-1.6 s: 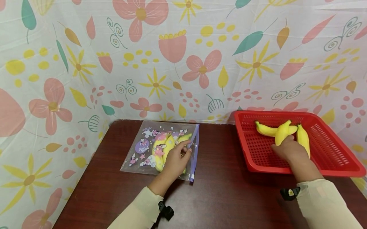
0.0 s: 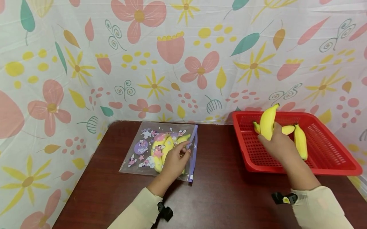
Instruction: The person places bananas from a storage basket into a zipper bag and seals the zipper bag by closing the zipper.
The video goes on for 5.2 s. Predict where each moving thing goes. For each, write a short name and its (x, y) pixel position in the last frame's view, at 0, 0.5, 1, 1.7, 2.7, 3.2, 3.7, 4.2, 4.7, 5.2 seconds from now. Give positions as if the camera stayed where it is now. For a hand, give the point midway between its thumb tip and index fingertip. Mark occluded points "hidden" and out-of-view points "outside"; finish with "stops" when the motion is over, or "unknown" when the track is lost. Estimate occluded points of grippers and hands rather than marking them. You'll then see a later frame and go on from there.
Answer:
yellow banana: (267, 122) (256, 122) (245, 124) (224, 133) (205, 146) (199, 151) (196, 151) (195, 151) stops
right hand: (274, 130) (262, 129) (251, 130) (230, 140) (212, 154) (206, 159) (202, 159) (201, 157) (200, 155) (199, 153)

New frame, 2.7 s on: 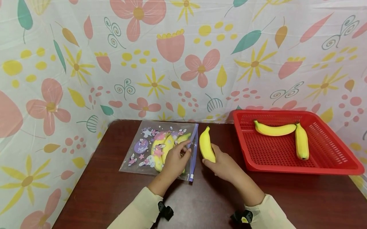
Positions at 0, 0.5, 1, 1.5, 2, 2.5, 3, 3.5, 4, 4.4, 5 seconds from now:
yellow banana: (205, 145) (200, 150) (196, 150) (195, 150) (194, 149) (192, 149) (190, 148) (188, 145) (186, 144) (183, 143) (182, 143)
right hand: (212, 153) (207, 158) (203, 158) (201, 157) (200, 155) (200, 152) (198, 151) (199, 151) (197, 154) stops

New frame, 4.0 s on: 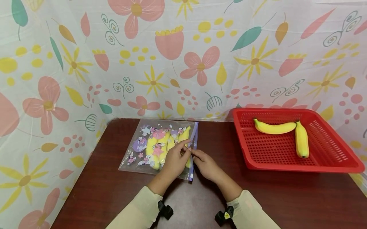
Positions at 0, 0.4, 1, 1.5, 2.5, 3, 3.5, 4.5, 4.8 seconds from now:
right hand: (197, 153) (196, 156) (196, 154) (196, 153) (205, 145) (217, 136) (228, 131) (257, 130) (266, 131)

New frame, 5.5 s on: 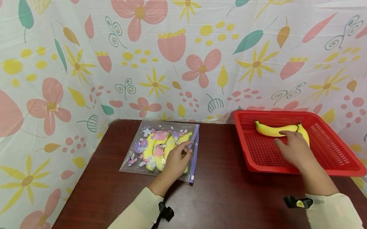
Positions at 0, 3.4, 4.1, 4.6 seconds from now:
yellow banana: (304, 139) hidden (295, 125) (296, 118)

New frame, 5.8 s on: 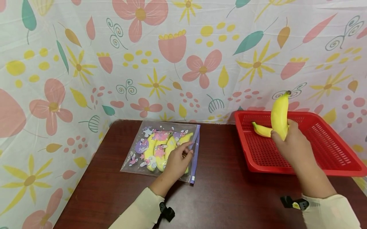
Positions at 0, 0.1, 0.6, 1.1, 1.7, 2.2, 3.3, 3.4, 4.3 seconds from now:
yellow banana: (279, 116) (276, 117) (264, 119) (248, 124) (234, 131) (224, 137) (202, 152) (200, 153) (196, 151)
right hand: (286, 127) (283, 128) (270, 131) (257, 135) (242, 139) (232, 146) (212, 159) (210, 159) (203, 155)

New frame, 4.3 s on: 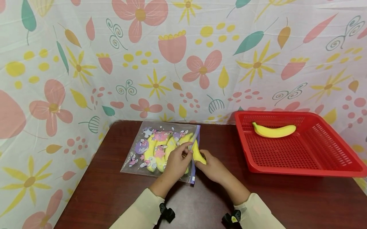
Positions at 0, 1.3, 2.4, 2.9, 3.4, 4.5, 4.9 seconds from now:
yellow banana: (196, 151) (191, 150) (184, 145) stops
right hand: (203, 156) (200, 155) (197, 160) (197, 160) (199, 157) (213, 146) (219, 142)

